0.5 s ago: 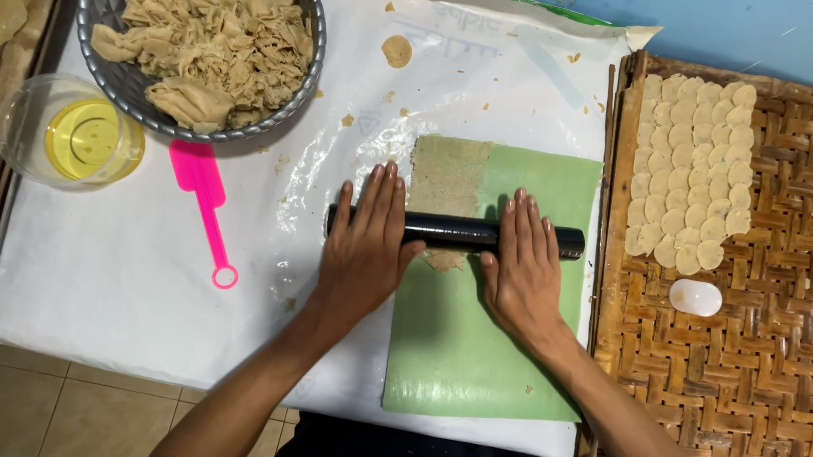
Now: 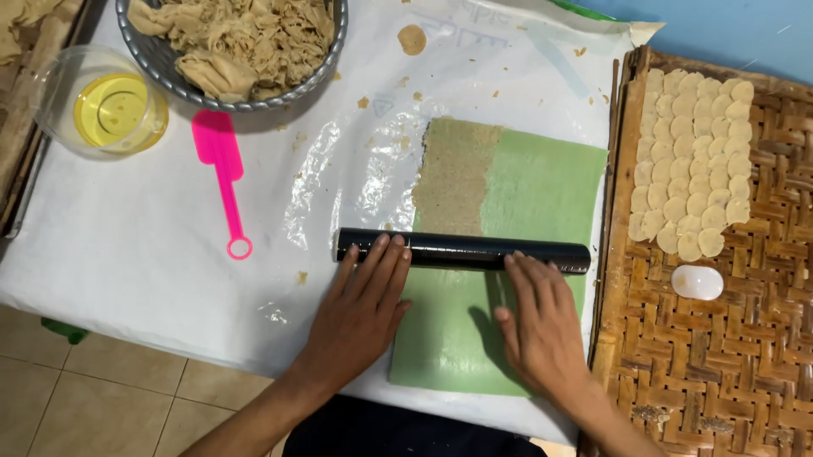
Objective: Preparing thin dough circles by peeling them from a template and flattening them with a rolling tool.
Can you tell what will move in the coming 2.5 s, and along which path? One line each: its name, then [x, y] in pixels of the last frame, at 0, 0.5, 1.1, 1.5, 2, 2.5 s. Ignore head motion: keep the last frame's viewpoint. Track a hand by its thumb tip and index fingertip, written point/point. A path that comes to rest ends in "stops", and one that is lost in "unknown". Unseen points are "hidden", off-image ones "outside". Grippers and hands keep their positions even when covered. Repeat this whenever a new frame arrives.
black rolling pin: [462, 251] [472, 246] [471, 236] [463, 288] [456, 326] [457, 321]
small scrap of dough: hidden hidden hidden hidden [448, 320] [465, 243]
left hand: [412, 297]/[413, 249] [413, 245]/[420, 218] [442, 229]/[420, 177] [417, 319]/[408, 273] [410, 336]/[401, 301] [416, 336]/[404, 297]
right hand: [493, 307]/[503, 258] [501, 236]/[510, 222] [498, 228]/[519, 183] [491, 333]/[506, 286] [447, 348]/[455, 293] [481, 245]/[476, 229]

